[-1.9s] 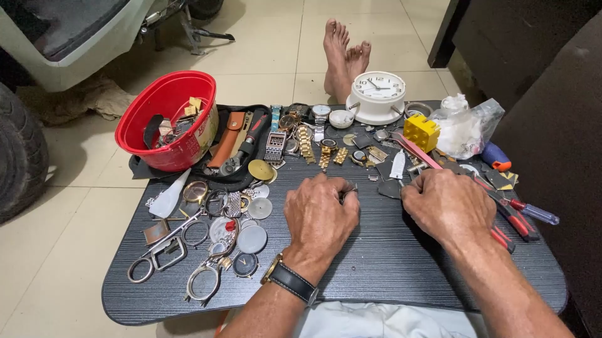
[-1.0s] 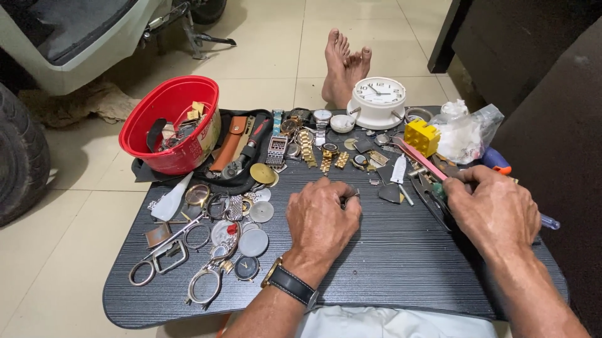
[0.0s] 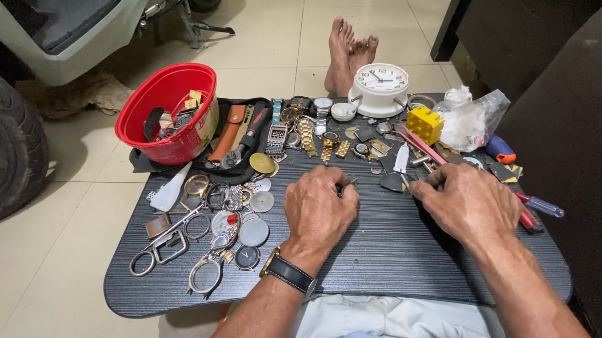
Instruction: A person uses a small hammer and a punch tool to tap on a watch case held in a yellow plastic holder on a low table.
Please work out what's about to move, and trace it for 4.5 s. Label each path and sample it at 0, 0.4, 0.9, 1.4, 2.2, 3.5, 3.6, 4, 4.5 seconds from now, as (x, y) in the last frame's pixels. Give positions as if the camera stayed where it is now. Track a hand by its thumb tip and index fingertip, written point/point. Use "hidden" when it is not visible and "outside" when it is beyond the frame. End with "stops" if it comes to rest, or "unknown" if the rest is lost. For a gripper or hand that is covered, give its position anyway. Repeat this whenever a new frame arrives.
yellow plastic holder block: (424, 124) (424, 124) (424, 124) (424, 124) (424, 124) (421, 122) (421, 114) (355, 178) (358, 181)
small metal hammer: (426, 166) (426, 166) (425, 156) (406, 147) (371, 175) (446, 123) (448, 118) (381, 192) (393, 182)
green and white toothbrush: (452, 200) (462, 223) (479, 258) (479, 253) (480, 239) stops
left hand: (347, 189)/(345, 188) (346, 189)/(344, 189) (348, 189)/(344, 189) (348, 190)/(345, 188) (347, 193)/(347, 192) (353, 178)/(357, 184) (352, 177)/(355, 182) (324, 162)/(333, 160) (346, 166)/(348, 162)
right hand: (415, 188)/(434, 190) (440, 183)/(442, 181) (433, 161)/(447, 183) (416, 165)/(417, 161) (381, 178)/(376, 182) (428, 131)/(447, 116) (431, 126)/(451, 107) (373, 209)/(361, 185) (366, 185)/(373, 173)

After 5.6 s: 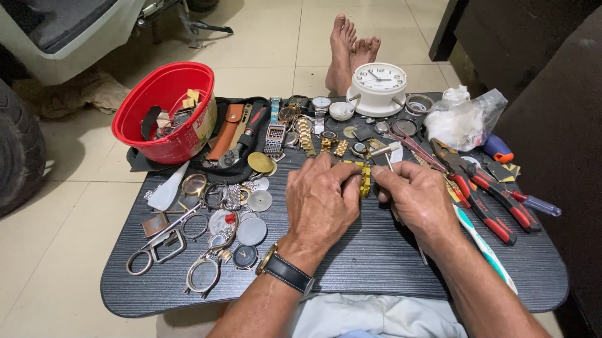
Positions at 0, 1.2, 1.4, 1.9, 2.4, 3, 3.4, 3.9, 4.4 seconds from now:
yellow plastic holder block: (358, 178) (346, 177) (348, 176) (349, 174) stops
small metal hammer: (394, 178) (388, 184) (388, 192) (443, 244) stops
thin metal punch tool: hidden hidden hidden hidden hidden (381, 178) (384, 172) (386, 168) (388, 166)
left hand: (354, 178)/(359, 172) (340, 181)/(342, 175) (340, 181)/(344, 175) (343, 180)/(346, 174) (343, 180)/(347, 174) (348, 181)/(349, 174) stops
right hand: (372, 174)/(375, 183) (401, 193)/(392, 185) (400, 201)/(394, 196) (409, 185)/(411, 192) (412, 169)/(417, 169) (370, 182)/(374, 159) (373, 175)/(368, 164) (369, 165)/(366, 159) (373, 161)/(368, 168)

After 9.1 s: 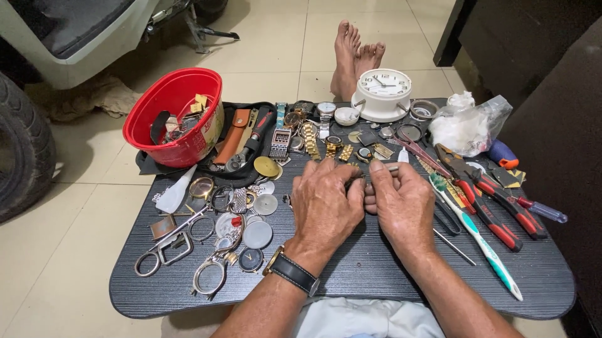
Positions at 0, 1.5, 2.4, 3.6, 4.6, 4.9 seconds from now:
yellow plastic holder block: (356, 169) hidden hidden hidden (352, 186) (347, 184)
left hand: (357, 185)/(359, 177) (358, 187)/(362, 182) (362, 186)/(362, 181) (354, 185)/(358, 183) (341, 177)/(346, 178) (337, 181)/(341, 180)

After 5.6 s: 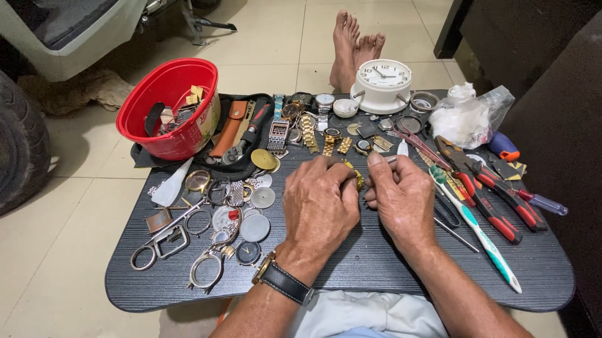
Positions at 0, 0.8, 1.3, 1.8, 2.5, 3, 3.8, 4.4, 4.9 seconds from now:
yellow plastic holder block: (354, 175) (353, 172) (346, 164) (344, 163) (347, 160) (344, 162) stops
thin metal punch tool: (390, 161) (388, 162) (375, 158) (366, 157) (367, 157) (366, 160) (366, 164) (375, 162) (385, 161)
right hand: (375, 157)/(373, 174) (372, 161)/(371, 176) (365, 157)/(367, 166) (354, 158)/(364, 173) (360, 160)/(360, 163) (356, 163)/(361, 172) (356, 168)/(357, 162) (363, 164)/(363, 178) (373, 165)/(373, 156)

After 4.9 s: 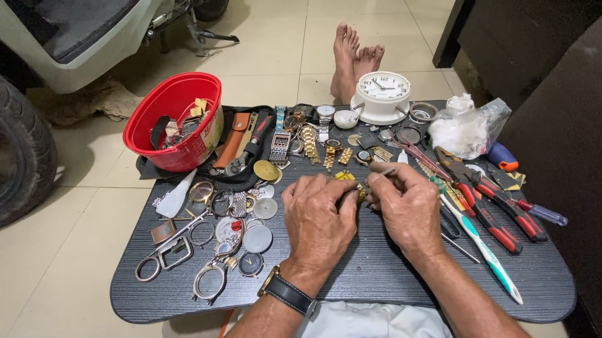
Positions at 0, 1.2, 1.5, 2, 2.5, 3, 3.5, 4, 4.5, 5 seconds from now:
yellow plastic holder block: (346, 179) (346, 178) (347, 178) (350, 182) (348, 186) (346, 188) (344, 189) stops
thin metal punch tool: (385, 174) (378, 180) (385, 178) (373, 186) (373, 191) (376, 179) (372, 182) (367, 187) stops
left hand: (352, 195)/(355, 186) (354, 196)/(357, 191) (356, 196)/(359, 191) (352, 193)/(358, 188) (347, 193)/(349, 189) (339, 196)/(346, 189) (338, 200)/(342, 192) (333, 197)/(334, 193) (329, 200)/(336, 198) (329, 201)/(334, 199)
right hand: (373, 178)/(373, 169) (370, 189)/(368, 189) (371, 185)/(371, 182) (383, 173)/(377, 178) (376, 173)/(372, 183) (367, 182)/(369, 187) (362, 190)/(365, 191) (361, 194)/(363, 198) (359, 195)/(365, 204) (360, 195)/(366, 206)

